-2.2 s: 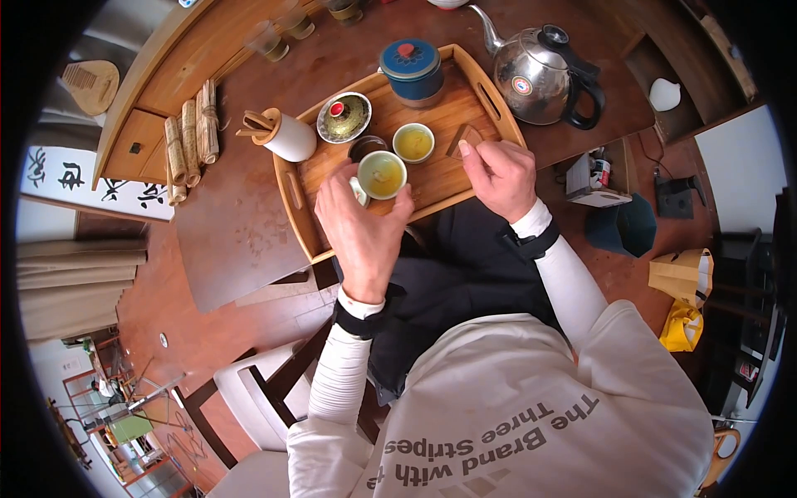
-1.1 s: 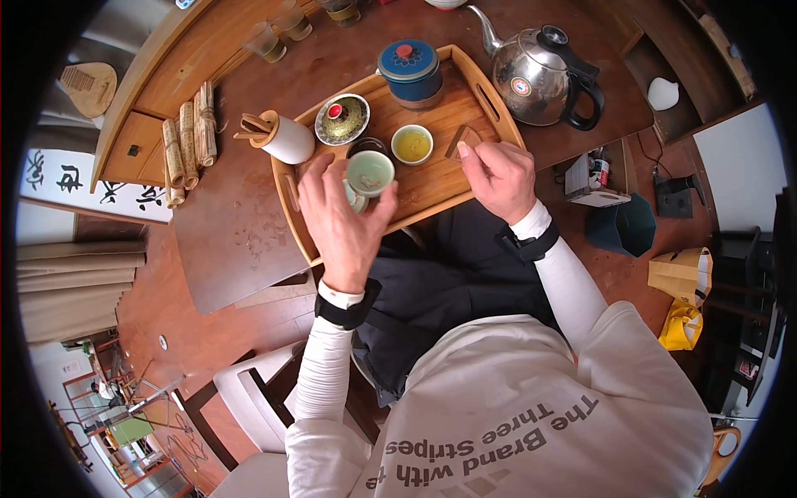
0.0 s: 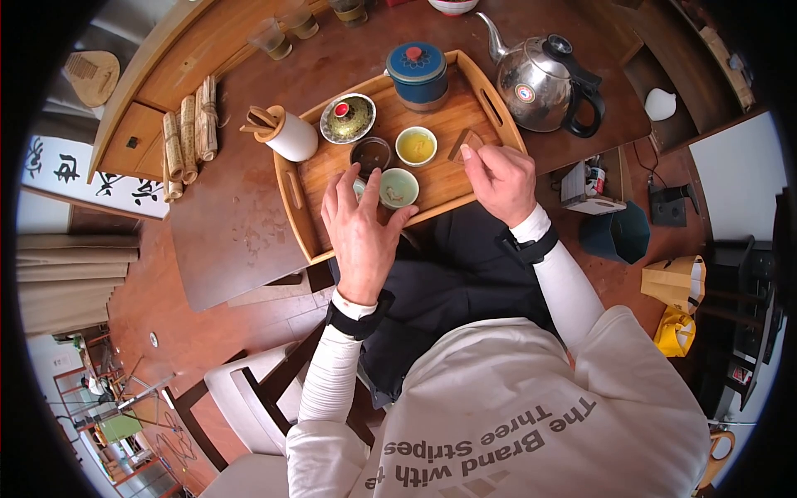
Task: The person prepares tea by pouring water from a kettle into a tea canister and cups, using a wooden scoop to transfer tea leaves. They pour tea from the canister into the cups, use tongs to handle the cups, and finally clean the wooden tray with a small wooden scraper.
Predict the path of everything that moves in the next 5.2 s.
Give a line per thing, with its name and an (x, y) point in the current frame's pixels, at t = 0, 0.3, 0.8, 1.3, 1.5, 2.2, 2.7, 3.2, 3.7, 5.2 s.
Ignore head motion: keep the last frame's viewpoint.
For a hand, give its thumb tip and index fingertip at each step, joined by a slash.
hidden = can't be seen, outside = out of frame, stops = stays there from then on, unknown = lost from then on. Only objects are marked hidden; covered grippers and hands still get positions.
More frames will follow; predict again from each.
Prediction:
pale green teacup: (416, 147) (416, 147) (416, 147) (416, 147) (415, 147) (400, 125) (374, 125) (423, 154) stops
steel kettle lid with black knob: (553, 51) (553, 51) (553, 51) (553, 51) (553, 51) (553, 51) (553, 51) (553, 51) (553, 51) (601, 63)
left hand: (408, 210)/(377, 173) (405, 212)/(372, 174) (318, 196)/(310, 174) (307, 203)/(285, 182) (305, 204)/(284, 183) (303, 206)/(279, 185) (300, 206)/(278, 186) (303, 206)/(281, 186) (306, 201)/(284, 182) (385, 160)/(352, 155)

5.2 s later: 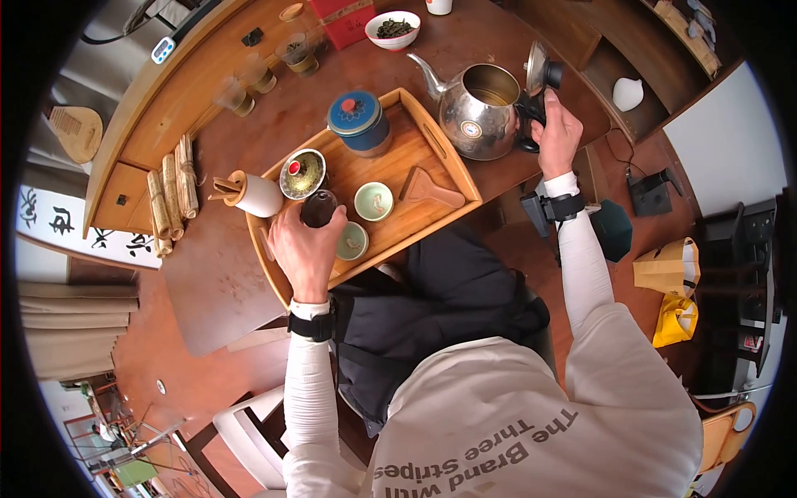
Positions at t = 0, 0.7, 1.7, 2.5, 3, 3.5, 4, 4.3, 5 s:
dark brown clay cup: (319, 208) (360, 153) (506, 84) (390, 116) (315, 216) (327, 205) stops
steel kettle lid with black knob: (542, 71) (535, 73) (530, 74) (544, 76) (528, 65) (495, 72) stops
green-gold gaiwan lid with red knob: (300, 172) (300, 172) (300, 172) (300, 172) (300, 172) (300, 172) (300, 172) (301, 166) (276, 229)
left hand: (339, 210)/(310, 209) (385, 163)/(346, 142) (491, 76)/(510, 48) (419, 130)/(375, 96) (335, 217)/(298, 210) (348, 209)/(308, 204) (304, 193)/(277, 182) (301, 168)/(290, 166) (273, 232)/(266, 224)
right hand: (549, 93)/(533, 93) (545, 93)/(529, 93) (543, 94)/(530, 98) (546, 95)/(529, 93) (539, 85)/(524, 85) (537, 77)/(536, 73) (579, 87)/(579, 76) (448, 181)/(453, 177) (435, 182)/(442, 188)

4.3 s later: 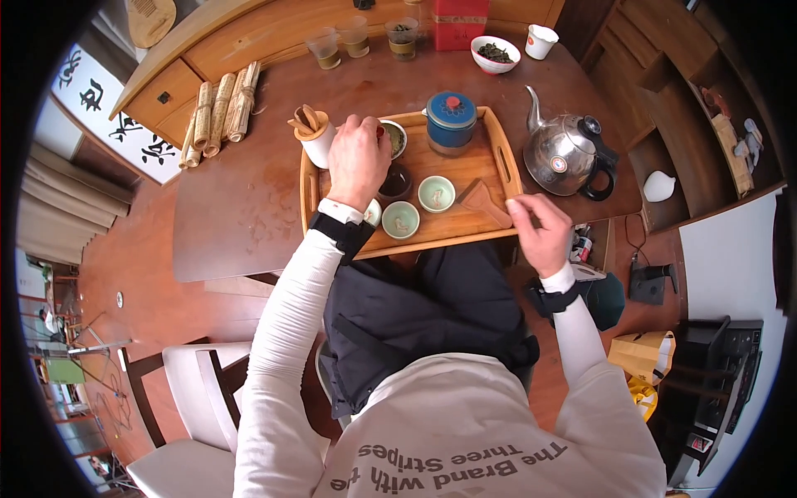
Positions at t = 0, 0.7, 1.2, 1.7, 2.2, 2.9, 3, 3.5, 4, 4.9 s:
green-gold gaiwan lid with red knob: (382, 134) (333, 181) (334, 187) stops
wooden tea scoop: hidden hidden hidden hidden hidden hidden hidden hidden (297, 127) (335, 248)
bamboo tongs: hidden hidden hidden hidden hidden hidden hidden hidden (302, 125) (348, 238)
left hand: (385, 135)/(374, 130) (331, 183)/(327, 173) (332, 190)/(330, 178) (332, 192)/(329, 177) (329, 191)/(325, 172) (314, 192)/(306, 169) stops
right hand: (516, 200)/(520, 198) (498, 198)/(503, 205) (498, 197)/(502, 205) (497, 197)/(502, 205) (497, 197)/(502, 205) (309, 126)/(294, 91) (299, 137)/(281, 102) (276, 115)/(284, 105) (302, 123)/(295, 121) (392, 206)/(384, 188)

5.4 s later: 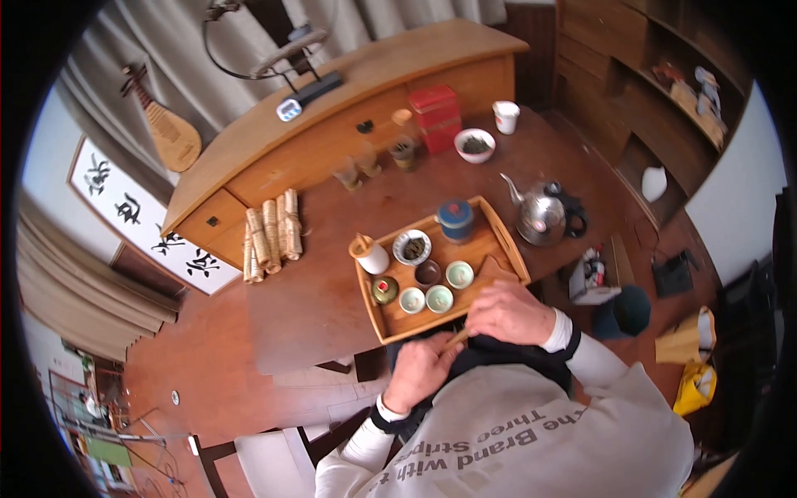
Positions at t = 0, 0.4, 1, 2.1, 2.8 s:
wooden tea scoop: (456, 340) (435, 261) (440, 186) (453, 144) (454, 145)
bamboo tongs: (463, 335) (502, 237) (533, 170) (485, 130) (495, 114)
left hand: (459, 347)/(454, 337) (420, 289)/(428, 292) (423, 210)/(435, 215) (442, 143)/(440, 151) (442, 144)/(442, 154)
right hand: (474, 332)/(476, 327) (513, 254)/(514, 246) (530, 166)/(528, 174) (496, 128)/(496, 131) (495, 115)/(491, 111)

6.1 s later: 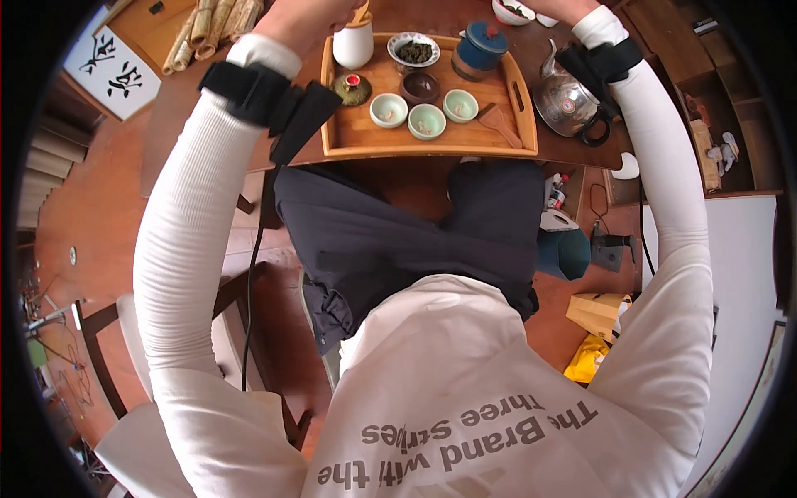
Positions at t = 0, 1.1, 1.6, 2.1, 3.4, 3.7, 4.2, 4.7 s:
wooden tea scoop: hidden (388, 43) (395, 43) (390, 37) (388, 62) (407, 52) (438, 60) outside
bamboo tongs: hidden (435, 36) (431, 41) (438, 48) (454, 68) (466, 68) (443, 59) outside
left hand: outside (376, 37)/(364, 44) (376, 47)/(375, 46) (378, 44)/(373, 46) (382, 75)/(397, 84) (400, 68)/(415, 74) (428, 66)/(438, 68) (370, 57)/(353, 45)
right hand: outside (477, 28)/(463, 27) (468, 30)/(461, 28) (472, 42)/(467, 38) (479, 75)/(477, 73) (477, 62)/(473, 67) (447, 57)/(440, 64) outside

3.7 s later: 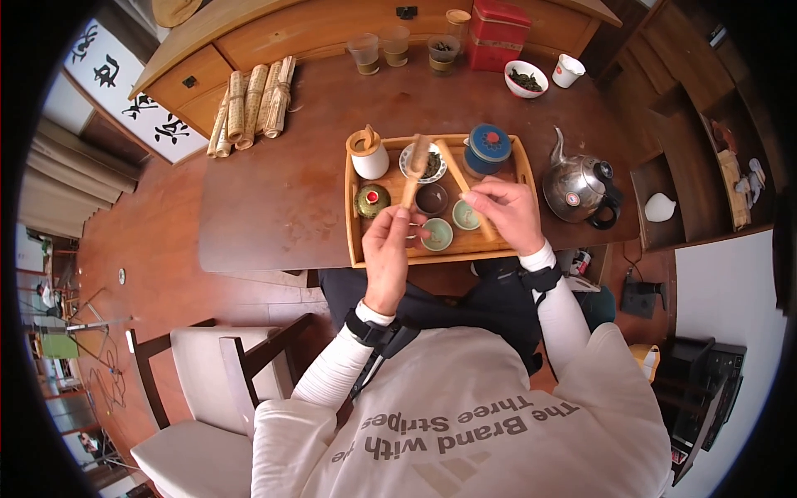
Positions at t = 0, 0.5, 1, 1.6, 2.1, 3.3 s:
wooden tea scoop: (413, 173) (438, 186) (416, 114) (346, 109) (355, 107) (370, 134)
bamboo tongs: (464, 188) (441, 188) (426, 109) (361, 111) (363, 106) (423, 114)
left hand: (400, 209)/(415, 210) (417, 219)/(430, 211) (372, 208)/(361, 186) (354, 228)/(343, 207) (353, 227)/(341, 205) (354, 219)/(345, 200)
right hand: (466, 196)/(465, 197) (436, 200)/(433, 203) (397, 117)/(392, 116) (346, 128)/(356, 119) (353, 136)/(360, 124) (530, 210)/(531, 202)

